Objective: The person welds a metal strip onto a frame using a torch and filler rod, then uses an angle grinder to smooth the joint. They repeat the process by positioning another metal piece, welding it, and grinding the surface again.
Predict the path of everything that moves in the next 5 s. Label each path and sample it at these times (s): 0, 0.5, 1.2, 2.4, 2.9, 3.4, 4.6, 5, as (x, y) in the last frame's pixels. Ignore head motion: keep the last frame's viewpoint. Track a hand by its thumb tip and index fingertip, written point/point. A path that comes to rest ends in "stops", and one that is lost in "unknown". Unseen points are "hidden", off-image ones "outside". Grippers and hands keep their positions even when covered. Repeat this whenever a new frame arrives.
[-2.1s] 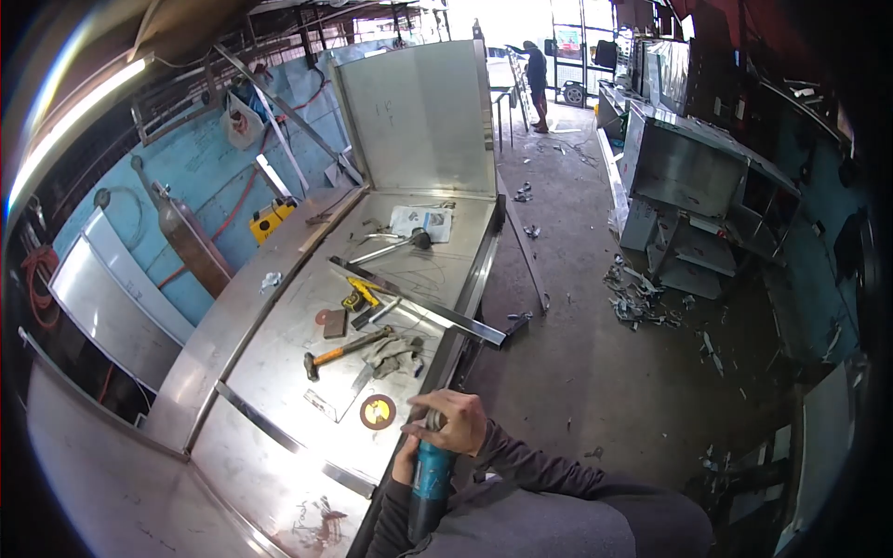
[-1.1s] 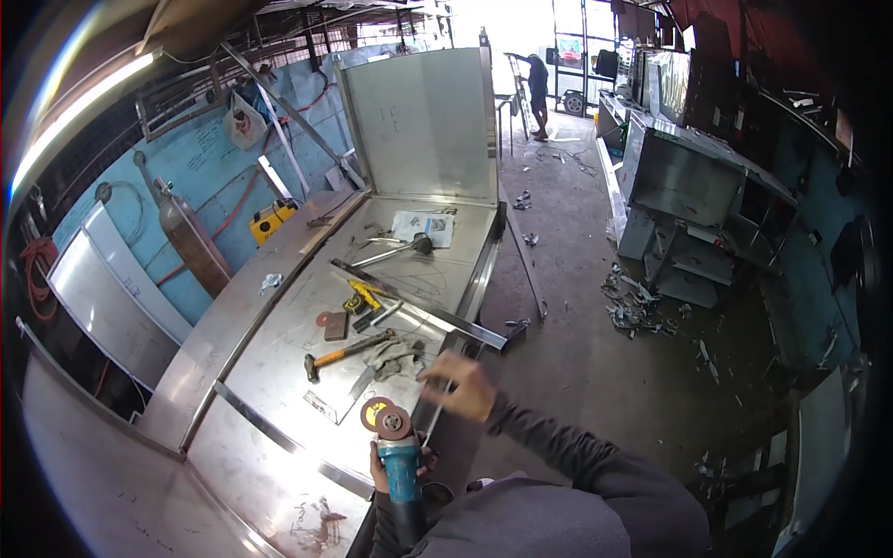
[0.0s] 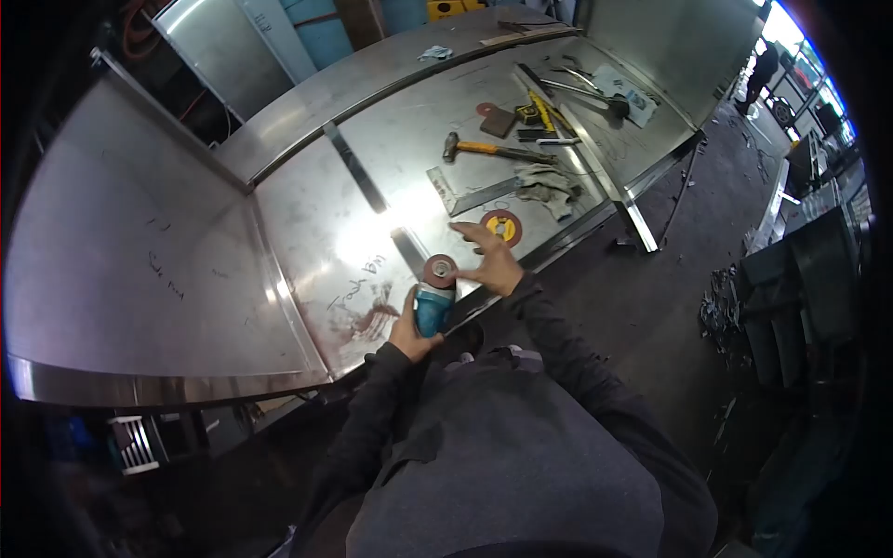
teal angle grinder: (434, 304) (382, 303) (382, 289) (396, 267) (380, 284) (371, 283) stops
small worn brown disc: (441, 271) (413, 272) (375, 274) (437, 236) stops
large red disc with yellow label: (501, 227) (501, 227) (501, 227) (404, 255) (377, 265) (371, 273) stops
silver grinder lock nut: (441, 269) (421, 258) (394, 243) hidden (401, 253) hidden hidden (371, 271)
left hand: (442, 338)/(413, 284) (394, 324)/(361, 290) (400, 290)/(355, 261) (428, 281)/(398, 239) (405, 279)/(361, 255) (394, 284)/(358, 258) stops
right hand: (457, 264)/(459, 225) (373, 278)/(370, 268) (392, 248)/(385, 237) (420, 257)/(409, 255) (406, 260)/(398, 245) (375, 273)/(367, 267) (370, 278)/(366, 267) (369, 278)/(368, 263)

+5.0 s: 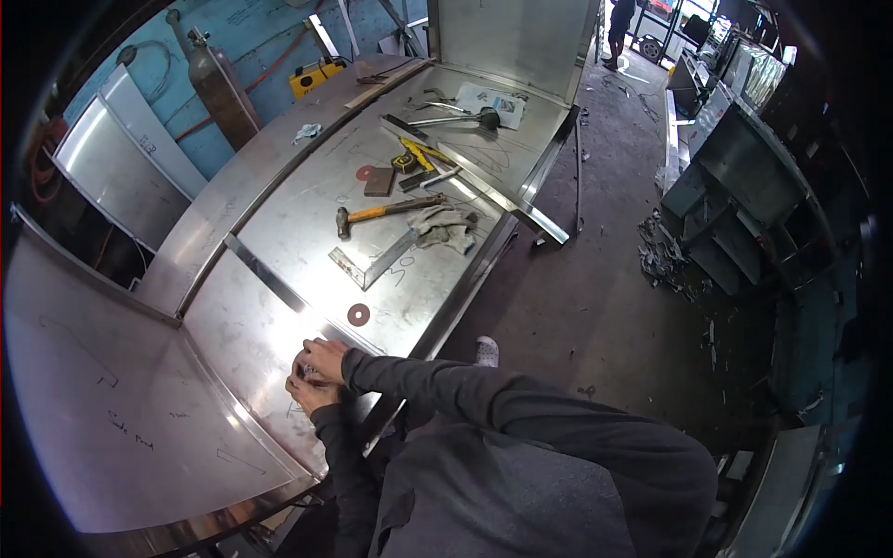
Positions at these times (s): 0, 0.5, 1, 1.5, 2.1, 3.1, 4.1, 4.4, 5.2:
teal angle grinder: (314, 379) (313, 378) (311, 375) (312, 379) (313, 377) (315, 379) (316, 393) (325, 409) (331, 417)
left hand: (332, 370)/(295, 365) (335, 370)/(295, 367) (335, 371)/(295, 366) (327, 371)/(295, 363) (331, 370)/(294, 361) (329, 371)/(295, 364) (336, 377)/(290, 368) (350, 393)/(294, 388) (343, 394)/(309, 399)
right hand: (309, 377)/(304, 363) (307, 372)/(298, 367) (309, 372)/(300, 364) (303, 377)/(303, 366) (306, 373)/(296, 355) (304, 375)/(300, 366) (320, 373)/(307, 354) (449, 236)/(450, 216) (505, 212)/(512, 189)

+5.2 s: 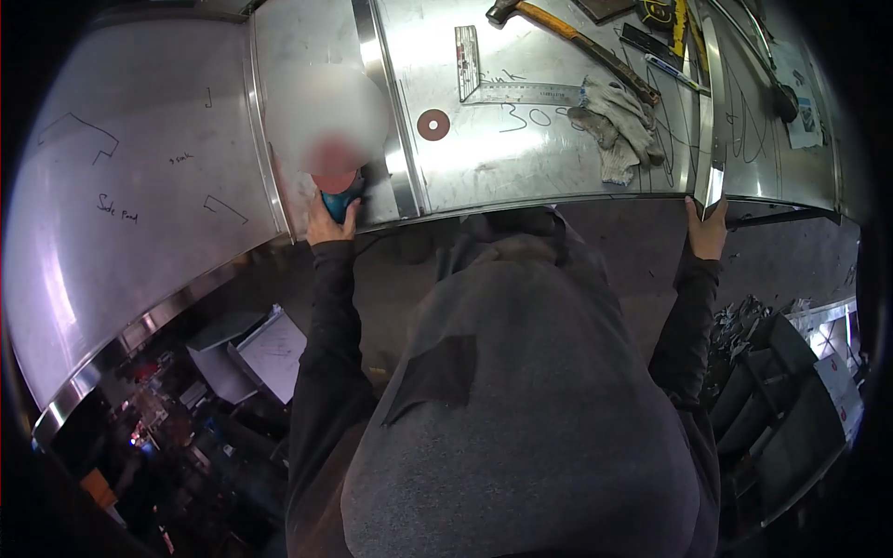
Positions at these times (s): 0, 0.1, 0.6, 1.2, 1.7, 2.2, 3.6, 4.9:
left hand: (356, 201)/(319, 187) (357, 200)/(319, 187) (353, 204)/(319, 193) (475, 364)/(465, 359) (415, 392)/(414, 387) (376, 433)/(375, 430) (328, 479)/(329, 481) (251, 405)/(244, 404)
right hand: (688, 196)/(721, 190) (693, 192)/(728, 185) (548, 151)/(551, 126) (376, 344)/(368, 341) (376, 363)/(376, 356) (418, 302)/(422, 290) (392, 400)/(396, 396) (299, 427)/(301, 420)

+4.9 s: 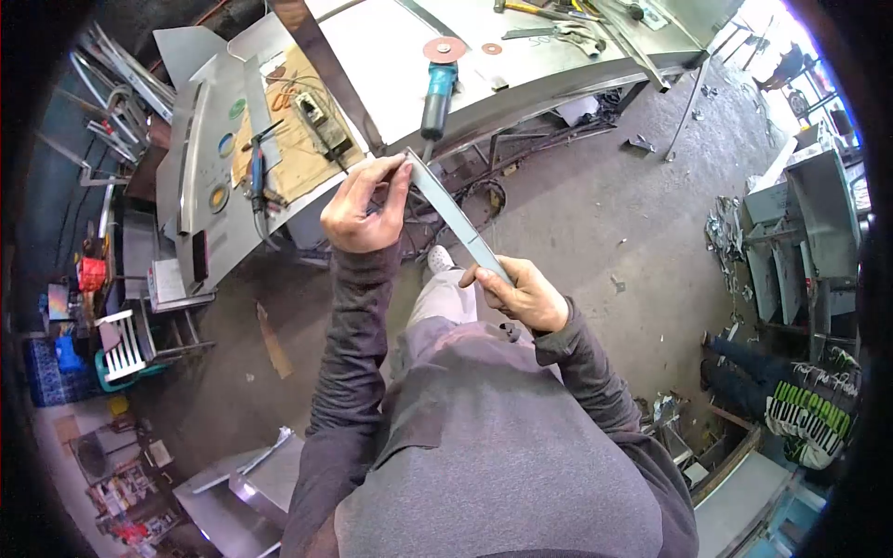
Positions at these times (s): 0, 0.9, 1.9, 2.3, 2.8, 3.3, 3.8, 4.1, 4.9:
thin flat steel strip: (458, 220) (513, 88) (550, 58) (577, 81) (575, 128) (561, 159) (570, 166) (578, 157) (633, 246)
pale protective plastic film: (458, 220) (505, 90) (570, 77) (563, 115) hidden hidden hidden hidden hidden
left hand: (401, 165)/(393, 149) (501, 93)/(498, 97) (567, 61)/(568, 67) (557, 120)/(546, 110) (553, 129)/(550, 113) (513, 156)/(506, 152) (537, 168)/(529, 153) (528, 134)/(528, 138) (453, 91)/(424, 86)
right hand: (479, 272)/(467, 283) (535, 96)/(520, 111) (585, 87)/(577, 86) (594, 91)/(587, 107) (608, 135)/(607, 154) (601, 164)/(603, 180) (602, 169)/(606, 187) (617, 163)/(618, 179) (634, 258)/(636, 261)

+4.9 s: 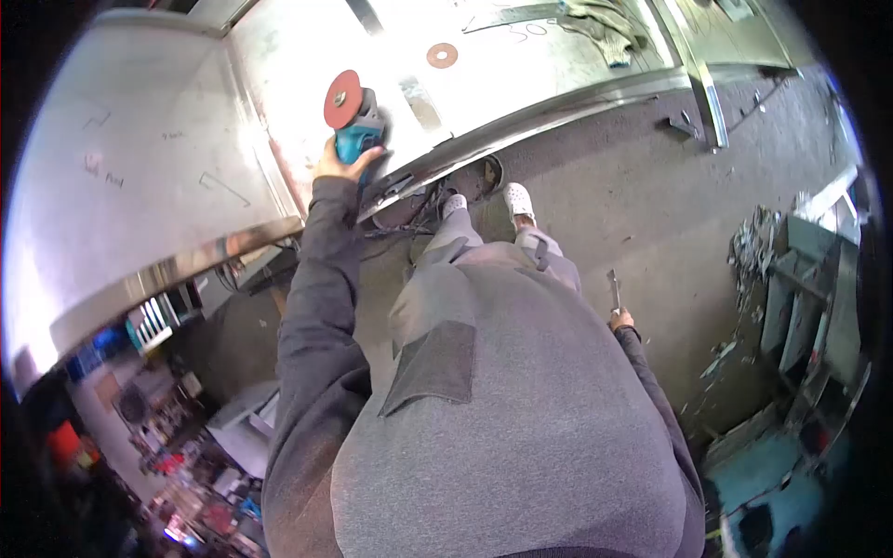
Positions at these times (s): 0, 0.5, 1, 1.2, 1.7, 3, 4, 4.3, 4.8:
teal angle grinder: (359, 137) (378, 203) (393, 195) (395, 190) (398, 186) (410, 184) (337, 125) (327, 156) (322, 166)
large red disc with yellow label: (343, 99) (377, 136) (421, 149) (426, 146) (437, 142) (456, 139) (315, 95) hidden hidden
silver grinder lock nut: (339, 99) hidden hidden hidden hidden hidden (313, 94) hidden hidden
thin flat steel strip: (615, 293) (542, 321) (510, 339) (521, 331) (514, 329) (526, 330) (509, 158) (476, 121) (474, 119)
left hand: (374, 150)/(342, 136) (354, 184)/(391, 202) (396, 193)/(388, 189) (400, 187)/(390, 185) (407, 181)/(394, 178) (421, 181)/(398, 174) (355, 141)/(310, 127) (360, 184)/(319, 176) (511, 318)/(494, 313)
right hand: (610, 309)/(614, 310) (532, 338)/(531, 335) (500, 353)/(501, 352) (511, 347)/(505, 346) (506, 345)/(505, 345) (519, 346)/(513, 344) (556, 161)/(553, 151) (510, 115)/(505, 106) (508, 109)/(498, 103)

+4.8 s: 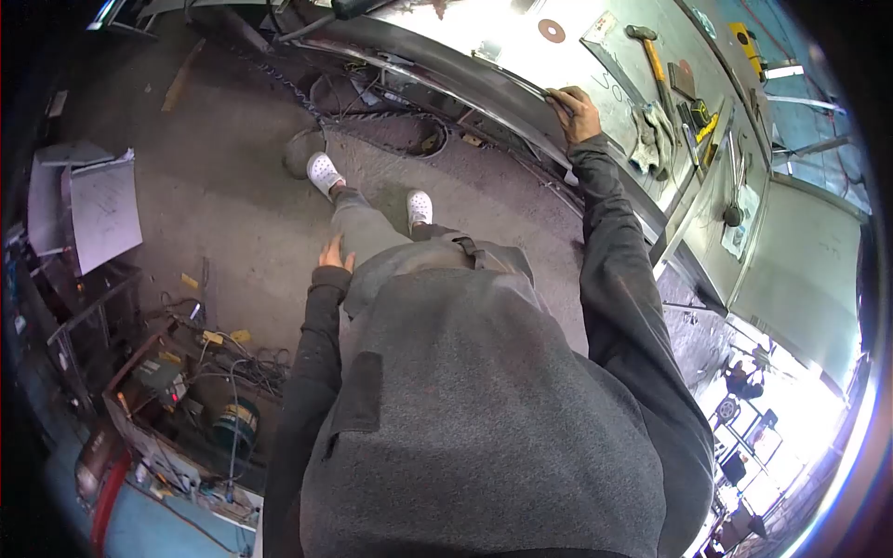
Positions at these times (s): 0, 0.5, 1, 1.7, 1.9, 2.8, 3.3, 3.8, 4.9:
thin flat steel strip: (519, 78) (516, 77) (515, 75) (384, 192) (337, 154) (324, 52) (454, 90) (504, 97) (513, 76)
blue-handled welding torch: hidden hidden hidden outside outside outside outside outside (218, 185)
left hand: (352, 250)/(341, 234) (360, 263)/(353, 261) (355, 258)/(349, 257) (338, 182)/(340, 173) (304, 134)/(311, 132) outside/(270, 1) outside outside (240, 186)/(206, 189)
right hand: (547, 101)/(547, 90) (547, 105)/(539, 89) (549, 105)/(542, 93) (414, 191)/(416, 191) (375, 159)/(382, 166) (334, 93)/(342, 101) (434, 130)/(439, 131) (519, 123)/(523, 115) (537, 100)/(539, 92)

